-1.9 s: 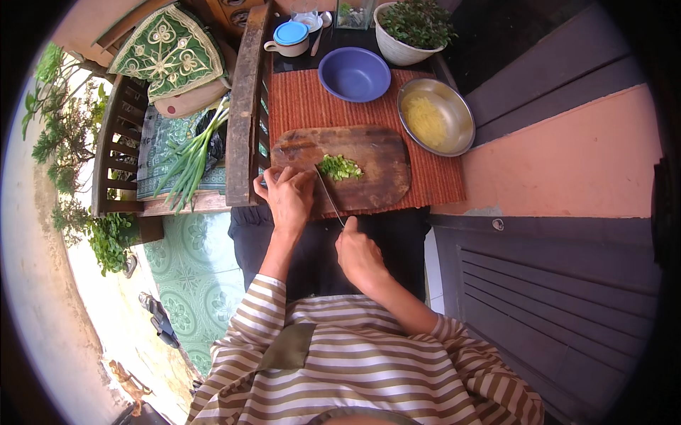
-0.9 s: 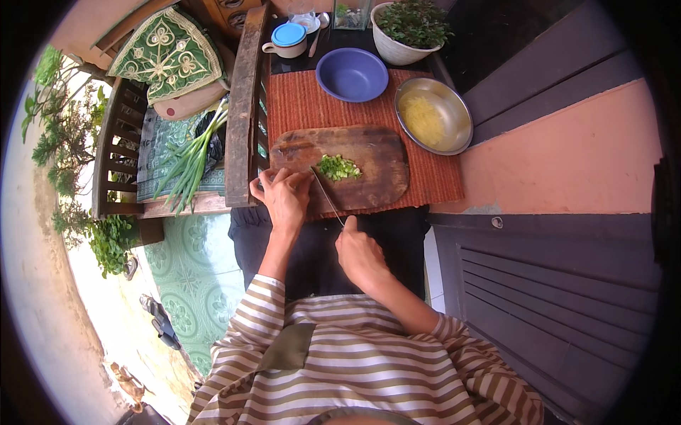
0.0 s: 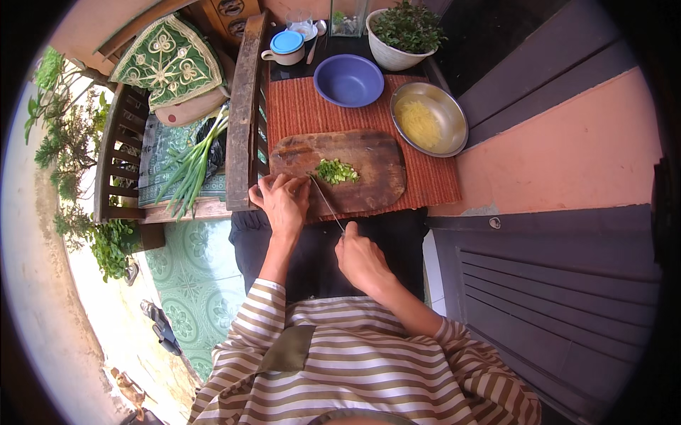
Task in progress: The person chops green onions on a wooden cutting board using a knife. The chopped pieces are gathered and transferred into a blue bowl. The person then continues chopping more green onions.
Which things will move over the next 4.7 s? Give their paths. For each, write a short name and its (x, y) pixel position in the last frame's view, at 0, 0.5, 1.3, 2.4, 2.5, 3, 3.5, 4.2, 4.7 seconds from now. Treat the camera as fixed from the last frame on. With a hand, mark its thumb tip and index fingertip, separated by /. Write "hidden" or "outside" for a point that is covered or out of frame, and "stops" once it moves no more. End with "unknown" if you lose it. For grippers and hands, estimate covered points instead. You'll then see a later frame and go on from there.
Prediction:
kitchen knife: (329, 205) (325, 202) (325, 205) (325, 208) (324, 206) (329, 216) (322, 208) (334, 223) (362, 225)
left hand: (306, 184)/(303, 180) (305, 184)/(302, 181) (304, 184)/(300, 181) (302, 184)/(298, 181) (302, 184)/(298, 181) (298, 182)/(293, 181) (299, 186)/(295, 182) (292, 183)/(292, 178) (407, 141)/(415, 134)
right hand: (341, 241)/(351, 238) (339, 244)/(350, 241) (338, 241)/(349, 237) (337, 242)/(348, 238) (337, 243)/(347, 238) (343, 254)/(351, 247) (336, 241)/(346, 239) (346, 254)/(357, 249) (367, 248)/(378, 243)

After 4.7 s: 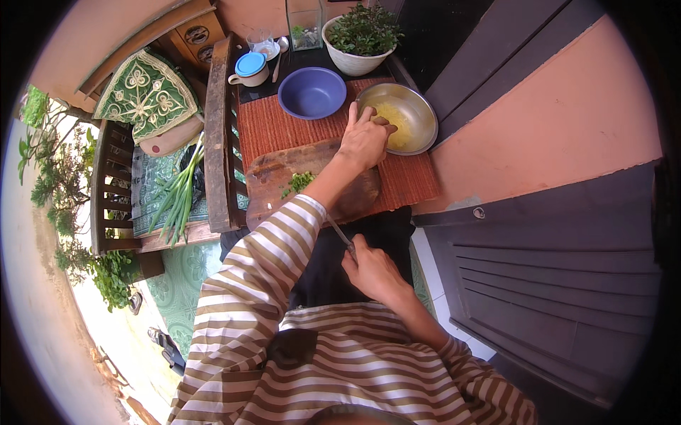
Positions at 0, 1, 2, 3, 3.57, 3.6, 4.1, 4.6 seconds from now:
kitchen knife: (340, 233) (358, 231) (357, 196) (333, 195) (335, 197) (333, 197) (321, 206) (330, 132)
blue plastic bowl: (312, 92) (312, 92) (312, 92) (311, 93) (311, 110) stops
pile of chopped green onion: (299, 182) (299, 182) (299, 182) (299, 182) (299, 182) (299, 182) (304, 185) (309, 112)
left hand: (377, 144)/(385, 135) (384, 134)/(387, 134) (294, 139)/(299, 122) (298, 126)/(305, 113) (305, 195)/(293, 159) (307, 198)/(294, 161) (307, 195)/(300, 175) (303, 125)/(300, 105)
right hand: (348, 255)/(359, 249) (364, 253)/(375, 248) (361, 224)/(370, 212) (343, 222)/(346, 205) (343, 223)/(346, 207) (342, 223)/(345, 208) (332, 228)/(334, 213) (338, 151)/(340, 135)

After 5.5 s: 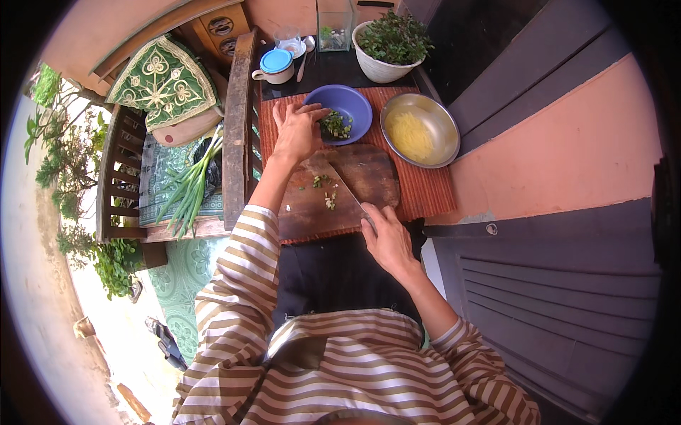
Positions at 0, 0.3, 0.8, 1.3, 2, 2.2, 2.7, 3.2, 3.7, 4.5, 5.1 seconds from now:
kitchen knife: (351, 193) (355, 199) (342, 201) (349, 223) (325, 219) (336, 192) (355, 131) (354, 197) (343, 211) (338, 222) (365, 134)
left hand: (314, 126)/(324, 116) (295, 176)/(308, 164) (283, 209)/(291, 186) (310, 214)/(303, 180) (307, 196)/(307, 182) (319, 169)/(319, 153) (318, 125)/(330, 105) (309, 143)/(319, 116) (305, 209)/(309, 179) (312, 200)/(305, 183) (321, 124)/(318, 104)
right hand: (367, 221)/(366, 204) (366, 230)/(366, 213) (354, 233)/(355, 212) (356, 253)/(361, 231) (333, 243)/(333, 219) (344, 219)/(345, 194) (367, 161)/(369, 139) (368, 223)/(366, 205) (368, 234)/(360, 214) (361, 246)/(354, 228) (377, 176)/(376, 154)

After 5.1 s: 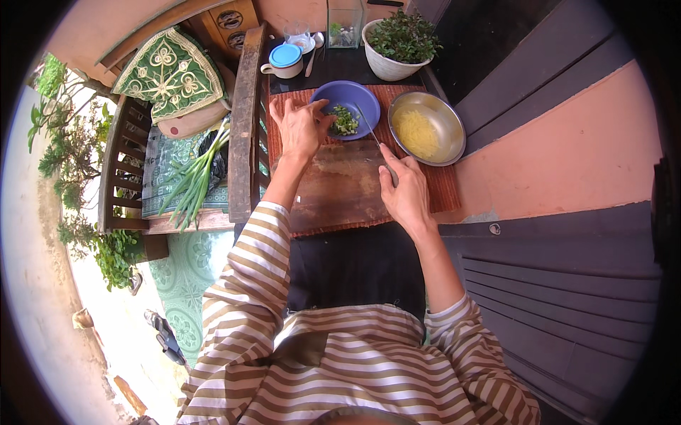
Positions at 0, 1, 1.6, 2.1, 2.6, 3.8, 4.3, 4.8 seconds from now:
kitchen knife: (371, 131) (350, 178) (366, 176) (367, 176) (370, 169) (363, 215) (361, 219) (356, 211)
whole green onion stalk: hidden hidden hidden (194, 163) (110, 152) (285, 208) stops
left hand: (327, 119)/(325, 100) (216, 220)/(208, 223) (202, 163)/(199, 154) (200, 151)/(201, 146) (102, 133)/(105, 114) (339, 190)/(337, 184) stops
right hand: (383, 172)/(382, 150) (360, 208)/(365, 199) (364, 213)/(362, 204) (365, 215)/(364, 205) (362, 207)/(365, 205) (366, 244)/(375, 241) (367, 250)/(376, 249) (363, 245)/(372, 245)

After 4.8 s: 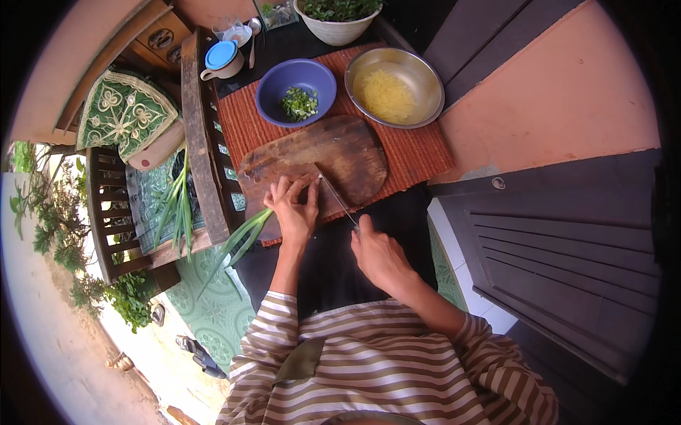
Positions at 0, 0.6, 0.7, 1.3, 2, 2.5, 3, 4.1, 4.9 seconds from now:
kitchen knife: (338, 198) (345, 201) (346, 200) (340, 201) (344, 201) (341, 201) (336, 200) (339, 201) (346, 211)

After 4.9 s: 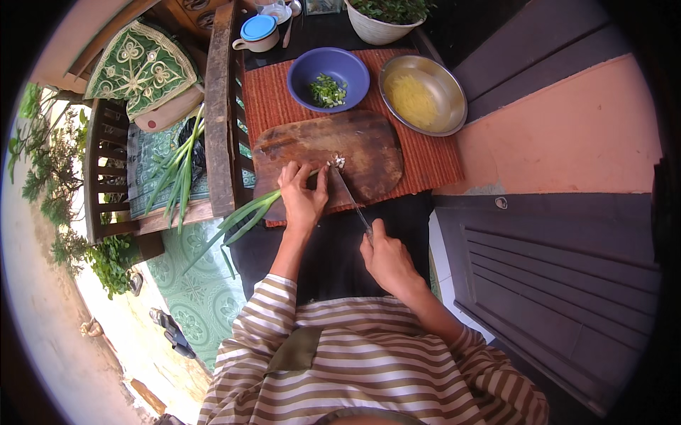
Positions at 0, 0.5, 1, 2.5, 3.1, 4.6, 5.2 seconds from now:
kitchen knife: (355, 204) (351, 198) (342, 189) (340, 189) (350, 195) (346, 196) (338, 193)
right hand: (364, 237)/(375, 235) (363, 233)/(375, 231) (358, 226)/(368, 223) (356, 227)/(367, 224) (361, 232)/(371, 229) (357, 233)/(368, 231) (353, 231)/(363, 228)

